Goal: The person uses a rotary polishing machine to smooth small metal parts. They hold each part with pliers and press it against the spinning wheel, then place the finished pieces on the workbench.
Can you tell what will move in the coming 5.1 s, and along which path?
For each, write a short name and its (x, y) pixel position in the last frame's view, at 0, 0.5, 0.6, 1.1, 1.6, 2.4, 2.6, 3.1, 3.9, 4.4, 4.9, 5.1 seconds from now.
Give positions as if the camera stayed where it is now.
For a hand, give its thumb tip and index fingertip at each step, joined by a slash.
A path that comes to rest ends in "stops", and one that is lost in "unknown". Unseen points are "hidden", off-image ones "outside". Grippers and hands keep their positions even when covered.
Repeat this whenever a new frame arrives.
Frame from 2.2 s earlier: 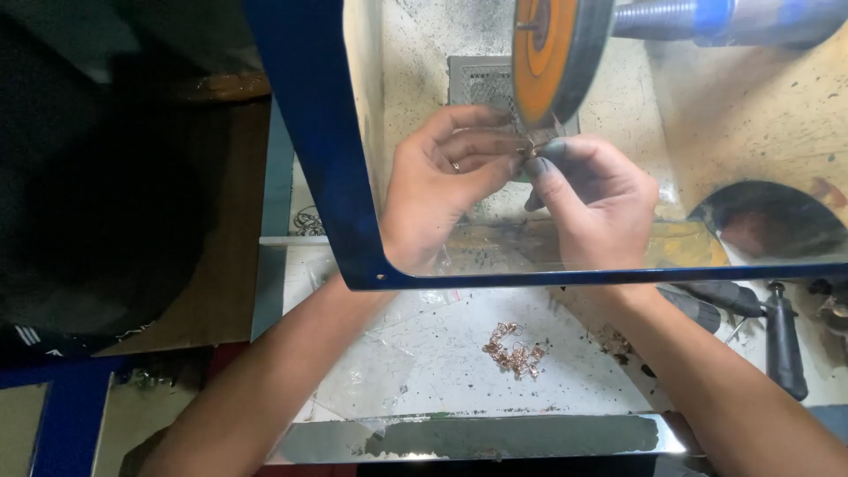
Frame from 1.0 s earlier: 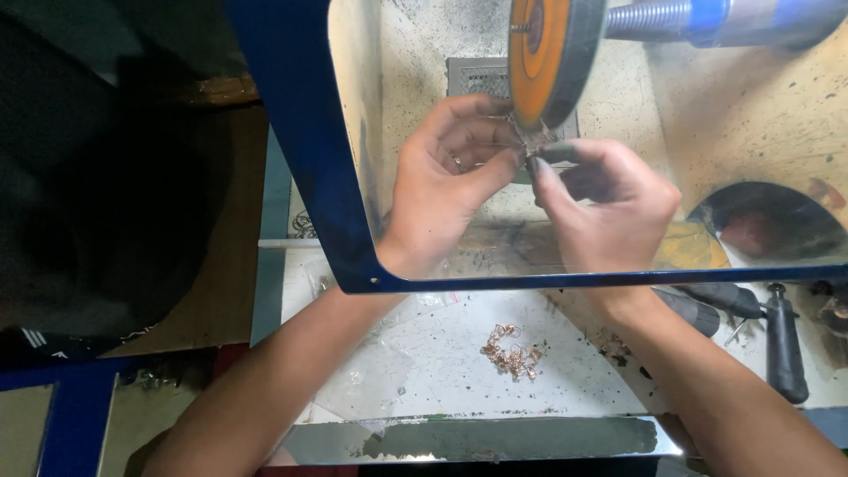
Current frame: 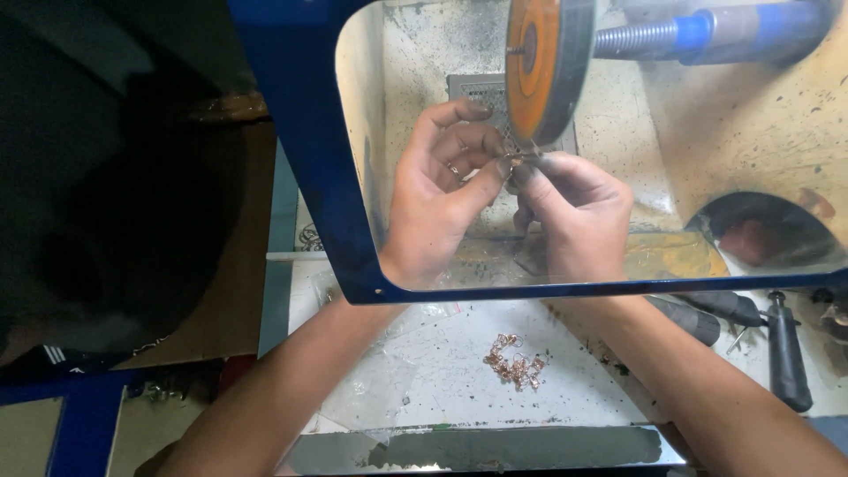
small rose-gold metal jewelry piece: (515, 159) (531, 170) (531, 173) (531, 174) (529, 175) (510, 168) (514, 172) (519, 168) (528, 154) (522, 156) (528, 173) (527, 175)
left hand: (511, 166)/(485, 117) (524, 181)/(497, 128) (527, 185)/(498, 131) (524, 185)/(499, 125) (524, 186)/(504, 102) (498, 174)/(479, 136) (505, 175)/(482, 136) (515, 169)/(506, 145) (534, 152)/(545, 142) (528, 159)/(530, 146) (532, 186)/(522, 161) (528, 187)/(519, 165)
right hand: (516, 165)/(516, 171) (536, 175)/(537, 174) (538, 177)/(543, 180) (534, 182)/(540, 178) (537, 182)/(537, 180) (516, 182)/(521, 172) (518, 179)/(524, 172) (524, 180)/(525, 168) (541, 156)/(546, 144) (521, 159)/(524, 151) (533, 176)/(523, 176) (534, 175)/(526, 176)

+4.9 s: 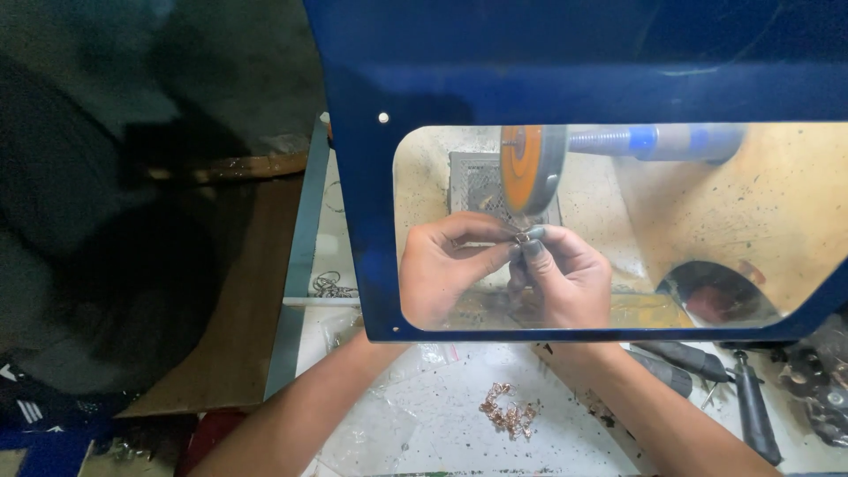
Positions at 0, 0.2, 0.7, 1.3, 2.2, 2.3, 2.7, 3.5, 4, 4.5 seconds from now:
small rose-gold metal jewelry piece: (521, 237) (520, 239) (515, 239) (506, 238) (512, 236) (512, 230) (518, 224) (514, 226) (512, 219) (517, 240)
left hand: (525, 248)/(516, 228) (521, 249)/(513, 231) (513, 251)/(512, 229) (500, 247)/(499, 227) (502, 244)/(503, 226) (505, 238)/(501, 222) (511, 222)/(493, 208) (502, 237)/(488, 218) (510, 226)/(501, 205) (518, 247)/(510, 235)
right hand: (525, 240)/(516, 240) (526, 239)/(519, 240) (521, 243)/(519, 240) (520, 242)/(522, 241) (515, 246)/(513, 235) (518, 239)/(511, 230) (519, 223)/(517, 215) (518, 229)/(513, 226) (517, 222)/(511, 220) (519, 244)/(521, 234)

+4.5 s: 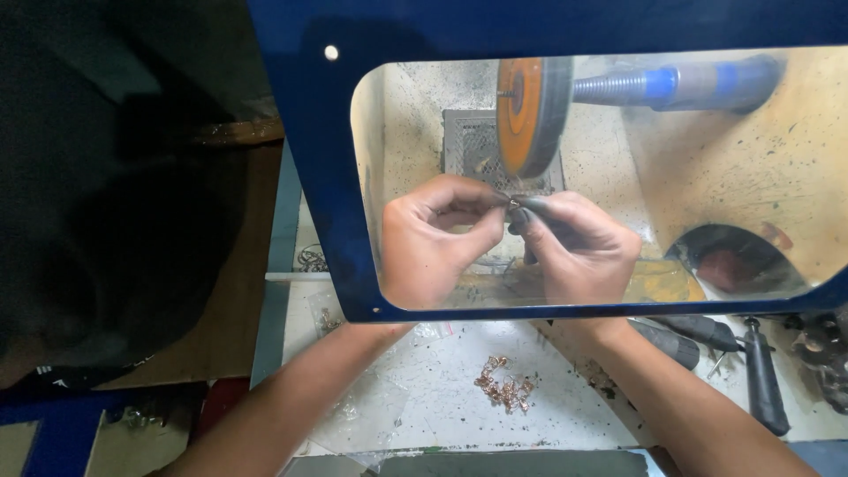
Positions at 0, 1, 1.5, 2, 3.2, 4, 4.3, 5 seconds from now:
small rose-gold metal jewelry piece: (513, 204) (515, 205) (513, 190) (503, 180) (511, 205) (508, 187) (503, 184) (515, 191)
left hand: (513, 213)/(505, 199) (509, 208)/(509, 196) (510, 181)/(521, 181) (503, 175)/(515, 173) (509, 211)/(505, 195) (509, 184)/(510, 173) (504, 182)/(508, 172) (506, 188)/(499, 167)
right hand: (515, 209)/(517, 198) (525, 204)/(521, 195) (511, 192)/(515, 182) (501, 180)/(509, 181) (512, 214)/(514, 210) (505, 182)/(511, 187) (502, 177)/(506, 189) (513, 192)/(519, 204)

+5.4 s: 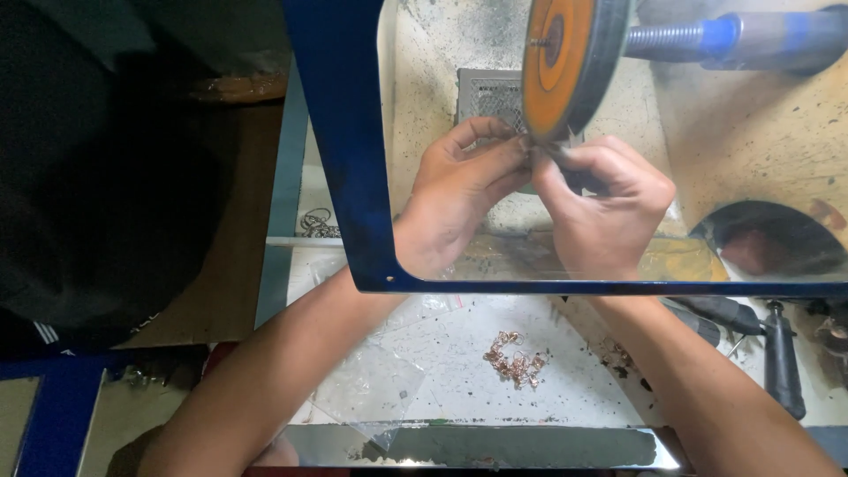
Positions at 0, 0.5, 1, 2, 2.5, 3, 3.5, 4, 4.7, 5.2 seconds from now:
small rose-gold metal jewelry piece: (533, 147) (541, 151) (538, 140) (531, 154) (553, 239) (565, 299) hidden hidden hidden hidden
small rose-gold metal jewelry piece: hidden hidden hidden hidden hidden hidden hidden hidden (518, 333) (514, 170)
left hand: (532, 142)/(518, 129) (535, 149)/(527, 134) (525, 146)/(514, 137) (522, 148)/(498, 133) (513, 167)/(517, 162) (507, 166)/(511, 163) (509, 170)/(515, 171) (511, 171)/(515, 168) (513, 174)/(516, 165) (502, 161)/(521, 153)
right hand: (535, 145)/(543, 156) (545, 147)/(551, 155) (541, 144)/(544, 164) (535, 155)/(542, 171) (565, 243)/(552, 232) (572, 283)/(569, 299) (652, 330)/(616, 322) (571, 373)/(558, 349) (524, 343)/(518, 326) (511, 164)/(534, 183)

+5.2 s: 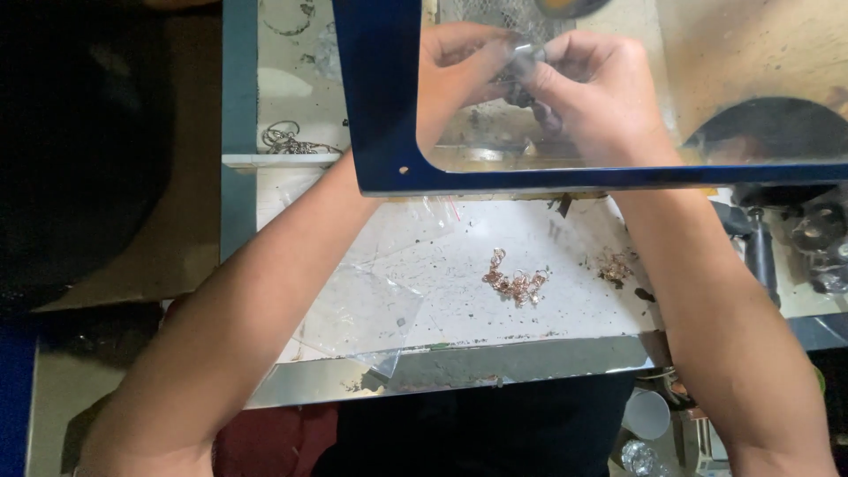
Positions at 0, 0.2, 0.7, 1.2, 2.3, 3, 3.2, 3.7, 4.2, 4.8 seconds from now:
small rose-gold metal jewelry piece: (518, 64) (521, 74) (493, 46) (486, 31) (500, 31) (530, 60) (533, 57) (539, 26) stops
green polishing compound block: (526, 94) (524, 94) (521, 96) (565, 34) (584, 31) (564, 60) (559, 68) (545, 88) stops
left hand: (511, 45)/(528, 40) (522, 78)/(526, 53) (502, 45)/(501, 33) (487, 39)/(475, 10) (501, 38)/outside (531, 59)/(522, 8) (525, 52)/outside (537, 28)/outside stops
right hand: (511, 59)/(536, 83) (517, 59)/(532, 81) (530, 105)/(525, 77) (546, 37)/(585, 4) (570, 45)/(606, 23) (519, 78)/(526, 60) (528, 65)/(537, 51) (531, 34)/(543, 35) stops

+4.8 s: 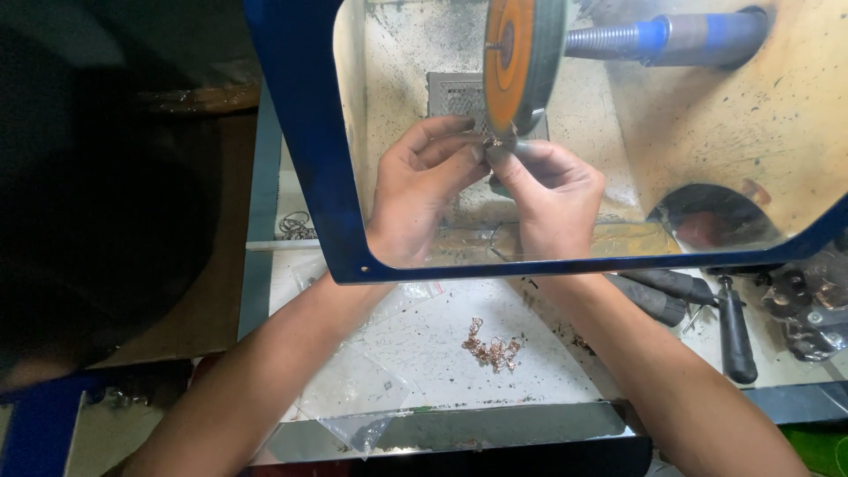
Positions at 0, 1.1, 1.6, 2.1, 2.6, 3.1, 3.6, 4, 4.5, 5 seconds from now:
small rose-gold metal jewelry piece: (489, 144) (493, 163) (502, 148) (495, 142) (491, 149) (504, 147) (499, 146) (510, 162) (508, 145) (500, 142)
left hand: (486, 150)/(474, 116) (491, 170)/(482, 115) (494, 152)/(477, 107) (496, 145)/(473, 109) (489, 157)/(460, 101) (509, 146)/(471, 92) (500, 155)/(471, 99) (507, 168)/(503, 122) (510, 145)/(476, 105) (500, 143)/(468, 97)
right hand: (481, 149)/(495, 147) (497, 161)/(506, 158) (502, 160)/(503, 149) (506, 148)/(497, 148) (500, 156)/(492, 157) (511, 145)/(499, 158) (503, 154)/(496, 155) (515, 168)/(515, 168) (507, 149)/(507, 152) (501, 145)/(498, 147)

